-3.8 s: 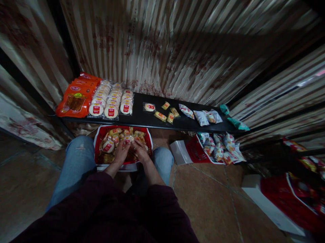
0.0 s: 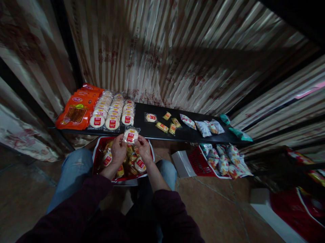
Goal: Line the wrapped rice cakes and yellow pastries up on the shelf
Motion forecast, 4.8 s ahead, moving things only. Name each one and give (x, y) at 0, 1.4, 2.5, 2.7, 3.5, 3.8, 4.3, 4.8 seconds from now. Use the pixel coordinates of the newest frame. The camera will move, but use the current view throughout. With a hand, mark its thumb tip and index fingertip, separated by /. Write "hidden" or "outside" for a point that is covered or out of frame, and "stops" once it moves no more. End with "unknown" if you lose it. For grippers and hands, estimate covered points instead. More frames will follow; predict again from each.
round white wrapped rice cake: (131, 136) (129, 125) (128, 123) stops
round white wrapped rice cake: (107, 160) hidden hidden hidden hidden hidden (114, 156) (126, 155)
left hand: (124, 142)/(125, 136) (124, 129)/(123, 125) (125, 129)/(124, 124) (125, 129)/(125, 124) (112, 157)/(112, 149) (111, 158)/(107, 151) (112, 154)/(113, 148) (120, 152)/(121, 149)
right hand: (135, 140)/(135, 136) (134, 128)/(133, 125) (133, 126)/(134, 124) (134, 128)/(136, 124) (121, 158)/(117, 153) (118, 165)/(114, 157) (122, 158)/(123, 152) (131, 153)/(130, 151)

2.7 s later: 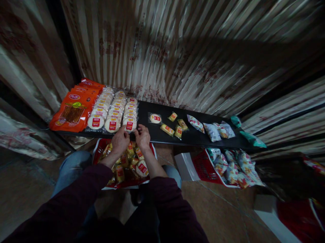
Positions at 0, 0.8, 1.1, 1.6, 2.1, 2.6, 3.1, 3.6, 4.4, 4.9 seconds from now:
round white wrapped rice cake: hidden hidden hidden (113, 161) (126, 161) (130, 161) (130, 160) (128, 159) (123, 161) (130, 156)
left hand: (126, 133)/(126, 126) (112, 161)/(112, 152) (110, 163)/(107, 154) (112, 159)/(113, 151) (121, 156)/(122, 153) (125, 155)/(126, 153) (123, 156)/(123, 153) (128, 159)/(128, 157) (119, 157)/(121, 155) (125, 156)/(128, 153)
right hand: (136, 130)/(138, 125) (121, 163)/(117, 157) (118, 170)/(114, 161) (122, 163)/(124, 156) (132, 158)/(131, 155) (136, 159)/(134, 157) (135, 160)/(135, 156) (133, 161)/(132, 156) (132, 162)/(130, 157) (128, 162)/(130, 155)

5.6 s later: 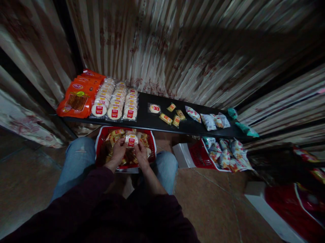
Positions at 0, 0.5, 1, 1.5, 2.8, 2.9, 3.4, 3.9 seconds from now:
round white wrapped rice cake: (132, 140) (132, 137) (132, 127) (132, 121) (131, 115) stops
left hand: (127, 143)/(127, 140) (127, 138)/(126, 135) (126, 130)/(125, 127) (125, 126)/(127, 120) (127, 124)/(129, 117) (127, 124)/(129, 117) (126, 124)/(129, 115) (127, 123)/(126, 112)
right hand: (136, 144)/(135, 140) (137, 140)/(135, 136) (137, 131)/(136, 128) (137, 123)/(137, 121) (136, 118)/(137, 114) (136, 118)/(137, 114) (133, 115)/(138, 108) (133, 114)/(137, 106)

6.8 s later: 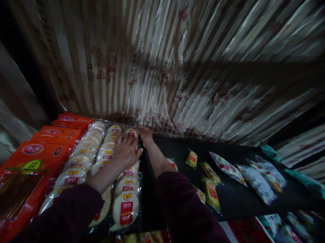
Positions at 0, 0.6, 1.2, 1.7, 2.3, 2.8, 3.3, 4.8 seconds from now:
left hand: (141, 148)/(138, 138) (141, 147)/(138, 137) (136, 210)/(134, 179) (129, 217)/(128, 187) (132, 218)/(129, 186) (136, 242)/(141, 209) outside outside
right hand: (138, 130)/(137, 128) (139, 130)/(139, 128) (142, 173)/(142, 157) (133, 180)/(133, 165) (134, 181)/(135, 165) (143, 231)/(143, 199) outside outside

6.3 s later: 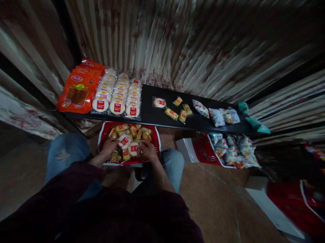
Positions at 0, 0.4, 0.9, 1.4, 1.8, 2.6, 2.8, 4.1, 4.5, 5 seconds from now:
round white wrapped rice cake: (125, 141) (128, 136) (134, 140) (133, 143) (129, 145) (114, 125) (108, 120) (100, 104) stops
left hand: (120, 141)/(119, 141) (123, 137)/(121, 138) (129, 140)/(127, 138) (131, 144)/(129, 143) (127, 145)/(126, 144) (109, 126)/(106, 124) (102, 119)/(100, 117) (102, 115)/(100, 104) (104, 115)/(101, 102) (104, 114)/(103, 102)
right hand: (141, 144)/(141, 142) (144, 139)/(144, 138) (142, 138)/(141, 135) (139, 141)/(138, 138) (135, 144)/(135, 140) (119, 133)/(122, 126) (114, 126)/(118, 122) (111, 118)/(108, 112) (123, 114)/(128, 104) (123, 113)/(128, 104)

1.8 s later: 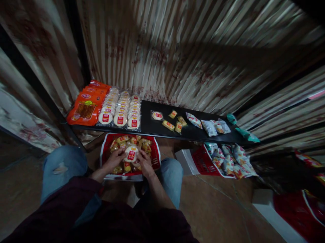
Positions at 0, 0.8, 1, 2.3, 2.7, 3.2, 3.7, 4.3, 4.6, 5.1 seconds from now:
round white wrapped rice cake: (132, 154) (118, 135) (113, 130) (106, 117) (107, 117) (107, 115) (108, 115) (108, 114) (108, 115) (106, 117)
left hand: (130, 154)/(128, 153) (113, 136)/(111, 134) (107, 130)/(105, 128) (107, 127)/(105, 116) (108, 126)/(107, 115) (109, 125)/(108, 115) (110, 126)/(109, 115) (111, 124)/(109, 114) (111, 125)/(108, 114) (115, 131)/(117, 122)
right hand: (137, 153)/(136, 150) (122, 142)/(125, 136) (118, 136)/(121, 132) (115, 129)/(113, 124) (126, 125)/(130, 117) (125, 124)/(130, 116) (124, 123)/(130, 115) (125, 122)/(130, 114) (126, 122)/(131, 114) (138, 136)/(141, 128)

